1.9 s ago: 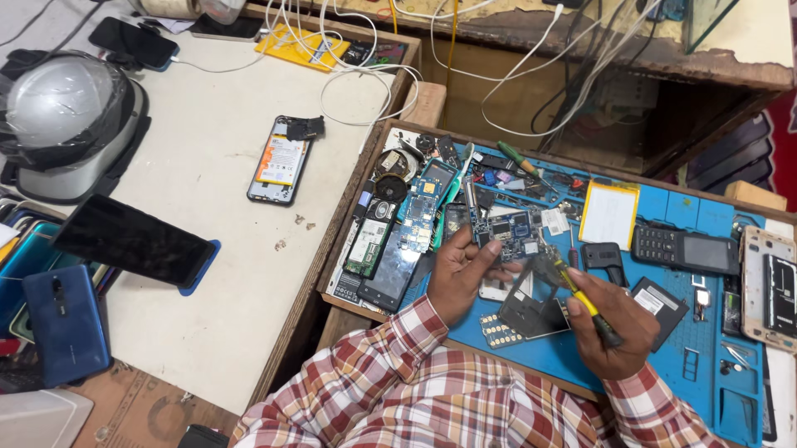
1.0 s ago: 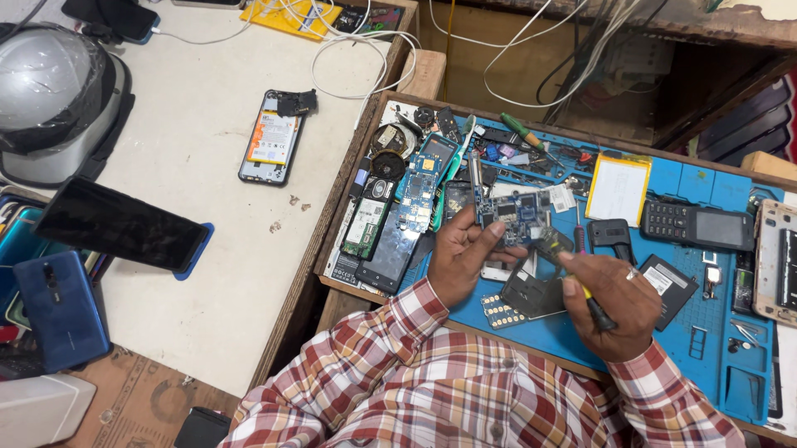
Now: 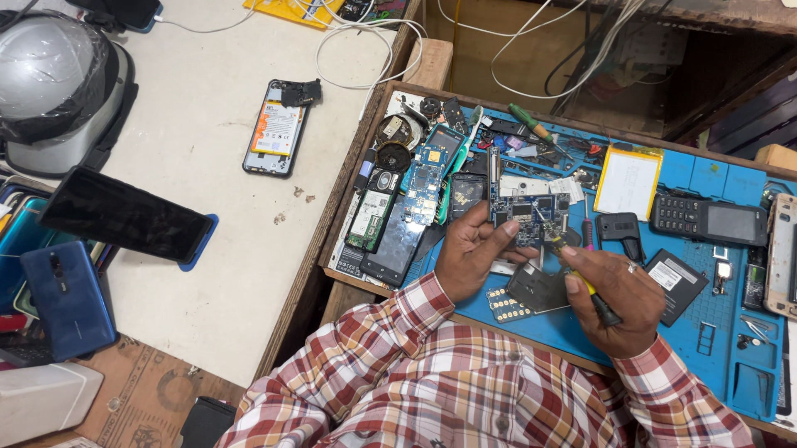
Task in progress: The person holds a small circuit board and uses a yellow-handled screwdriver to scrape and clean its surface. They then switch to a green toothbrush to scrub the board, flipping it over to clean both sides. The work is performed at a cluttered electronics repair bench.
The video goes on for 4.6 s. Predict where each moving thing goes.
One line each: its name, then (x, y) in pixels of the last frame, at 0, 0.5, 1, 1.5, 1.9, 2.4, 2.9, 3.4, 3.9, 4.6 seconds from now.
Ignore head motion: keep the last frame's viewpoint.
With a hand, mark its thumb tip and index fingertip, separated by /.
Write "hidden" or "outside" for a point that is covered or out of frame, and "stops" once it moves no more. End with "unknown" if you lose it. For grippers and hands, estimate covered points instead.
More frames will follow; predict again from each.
small blue circuit board with metal strip: (527, 218) (528, 219) (525, 214) (528, 211) (534, 219) (536, 223) (531, 208) (532, 208) (545, 217) (547, 228)
yellow-handled screwdriver: (579, 274) (584, 278) (577, 280) (543, 281) (592, 271) (612, 268) (601, 279) (591, 286) (573, 287) (584, 282)
left hand: (511, 226)/(523, 209) (512, 225)/(521, 211) (513, 227)/(520, 211) (515, 234)/(521, 213) (521, 238)/(530, 217) (518, 238)/(531, 221) (498, 212)/(520, 214) (497, 212)/(512, 220) (506, 220)/(527, 226) (516, 233)/(537, 218)
right hand: (568, 274)/(570, 252) (575, 274)/(572, 252) (568, 277)/(567, 258) (537, 281)/(536, 258) (597, 270)/(586, 249) (616, 259)/(600, 245) (580, 270)/(591, 252) (571, 276)/(572, 260) (556, 278)/(558, 262) (567, 272)/(569, 258)

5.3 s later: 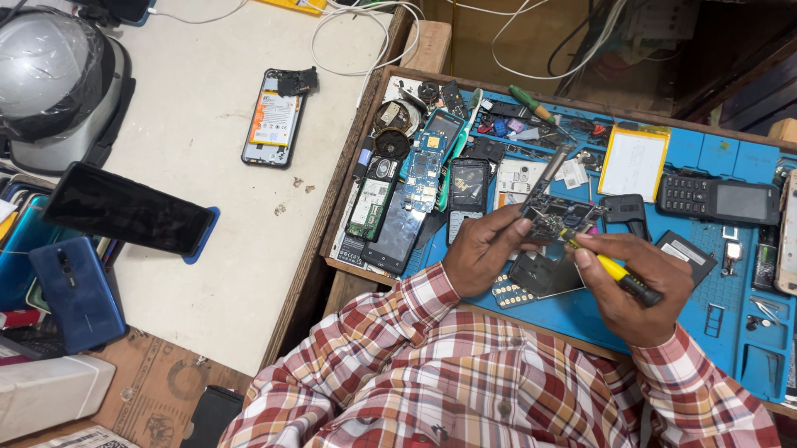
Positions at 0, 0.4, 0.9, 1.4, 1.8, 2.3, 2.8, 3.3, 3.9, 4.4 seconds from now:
small blue circuit board with metal strip: (557, 219) (548, 217) (521, 227) (519, 228) (521, 231) (505, 202) (503, 197) (505, 197) (494, 193) (500, 199)
yellow-handled screwdriver: (605, 261) (615, 261) (604, 272) (598, 274) (596, 277) (599, 272) (571, 281) (561, 278) (572, 278) (581, 278)
left hand: (525, 223)/(547, 215) (514, 212)/(532, 214) (517, 211)/(517, 209) (514, 211)/(515, 206) (516, 213)/(517, 212) (495, 196)/(497, 186) (488, 191)/(490, 174) (496, 196)/(499, 170) (481, 185)/(484, 166) (484, 186)/(487, 168)
right hand: (583, 251)/(586, 235) (590, 251)/(594, 239) (580, 262)/(583, 245) (577, 263)/(578, 249) (574, 266)/(575, 250) (578, 262)/(579, 247) (553, 270)/(556, 259) (545, 264)/(546, 256) (555, 267)/(558, 253) (560, 264)/(562, 254)

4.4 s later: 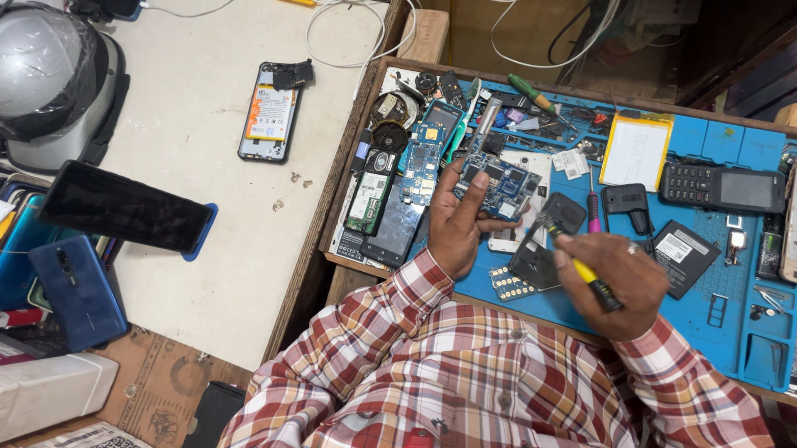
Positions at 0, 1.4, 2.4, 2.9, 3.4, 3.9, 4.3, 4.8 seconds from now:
small blue circuit board with metal strip: (498, 188) (517, 224) (515, 225) (523, 230) (522, 234) (521, 235) (520, 233) (536, 227)
yellow-handled screwdriver: (580, 268) (607, 265) (592, 272) (630, 258) (643, 251) (623, 258) (628, 256) (602, 267)
left hand: (481, 176)/(484, 157) (519, 209)/(519, 184) (514, 209)/(518, 185) (524, 218)/(529, 190) (524, 220)/(532, 193) (522, 220)/(531, 194) (523, 220)/(530, 195) (535, 235)/(540, 185)
right hand: (559, 254)/(561, 244) (585, 259)/(587, 241) (571, 262)/(573, 249) (611, 241)/(621, 228) (621, 232)/(627, 219) (604, 242)/(608, 231) (600, 239)/(607, 230) (579, 253)/(583, 237)

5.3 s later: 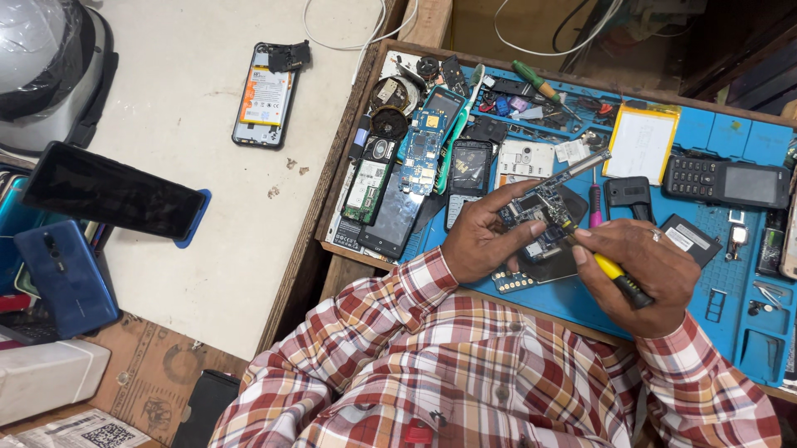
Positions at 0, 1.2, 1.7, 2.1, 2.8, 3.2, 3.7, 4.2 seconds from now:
small blue circuit board with metal strip: (539, 220) (540, 209) (533, 208) (543, 215) (540, 219) (541, 220) (541, 183) (571, 203)
yellow-handled screwdriver: (603, 260) (552, 280) (557, 276) (576, 275) (610, 266) (629, 261) (621, 222) (643, 210)
left hand: (538, 229)/(543, 182) (541, 236)/(536, 165) (533, 228)/(529, 162) (537, 237)/(537, 184) (542, 237)/(540, 205) (539, 235)/(539, 201) (512, 199)/(522, 161) (529, 212)/(537, 168)
right hand: (581, 248)/(584, 233) (536, 264)/(540, 254) (541, 262)/(542, 249) (559, 260)/(561, 248) (585, 252)/(586, 236) (598, 242)/(600, 235) (594, 221)/(608, 202) (611, 211)/(625, 193)

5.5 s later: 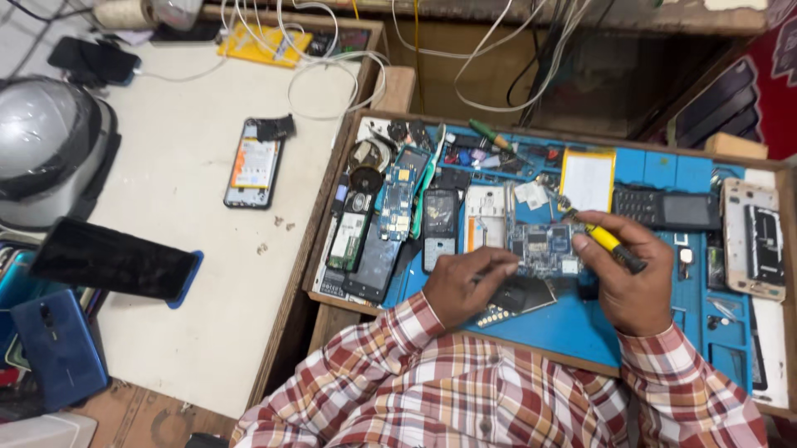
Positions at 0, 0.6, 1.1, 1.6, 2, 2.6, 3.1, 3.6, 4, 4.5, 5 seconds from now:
small blue circuit board with metal strip: (547, 248) (544, 256) (541, 254) (538, 267) (503, 217) (490, 211) (490, 208) (490, 211) (489, 215) (511, 252) (512, 251)
yellow-handled screwdriver: (598, 233) (596, 243) (599, 244) (589, 247) (629, 251) (539, 295) (543, 292) (542, 294) (589, 269) (569, 258) (568, 262)
left hand: (509, 271)/(514, 259) (511, 279)/(511, 267) (504, 269)/(505, 260) (496, 260)/(468, 201) (473, 225)/(480, 214) (468, 222)/(466, 209) (469, 219)/(466, 206) (467, 220)/(465, 206) (465, 222)/(465, 206) (492, 248)/(498, 234) (487, 241)/(497, 231)
right hand: (578, 239)/(580, 216) (576, 248)/(573, 227) (578, 252)/(573, 229) (571, 255)/(563, 236) (613, 243)/(602, 228) (526, 291)/(517, 268) (532, 287)/(522, 265) (529, 290)/(517, 266) (575, 261)/(565, 244) (550, 259)/(547, 250) (549, 264)/(540, 258)

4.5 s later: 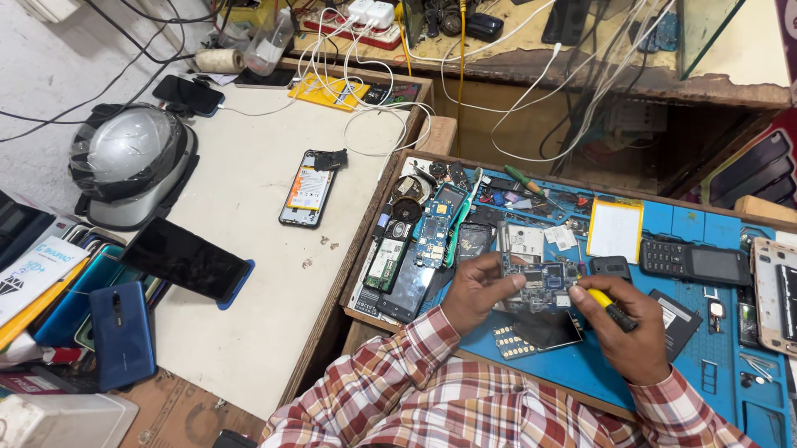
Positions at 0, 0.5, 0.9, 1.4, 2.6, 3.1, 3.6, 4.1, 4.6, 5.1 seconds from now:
small blue circuit board with metal strip: (540, 286) (541, 286) (540, 287) (529, 285) (500, 260) (498, 259) (502, 259) (540, 285) (559, 283) (553, 278)
yellow-handled screwdriver: (598, 296) (597, 301) (593, 304) (579, 307) (586, 315) (586, 316) (596, 321) (591, 302) (614, 296) (602, 302)
left hand: (522, 280)/(528, 268) (517, 273)/(527, 265) (519, 274)/(528, 267) (526, 285)/(528, 265) (502, 258)/(498, 242) (500, 257)/(498, 243) (505, 260)/(501, 244) (532, 295)/(533, 257) (534, 298)/(536, 288) (529, 286)/(521, 272)
right hand: (578, 296)/(576, 287) (577, 301)/(568, 296) (573, 308)/(567, 304) (561, 309)/(553, 305) (571, 313)/(568, 289) (570, 311)/(565, 289) (579, 314)/(571, 294) (570, 296)/(561, 297) (593, 283)/(578, 293) (581, 289)/(567, 299)

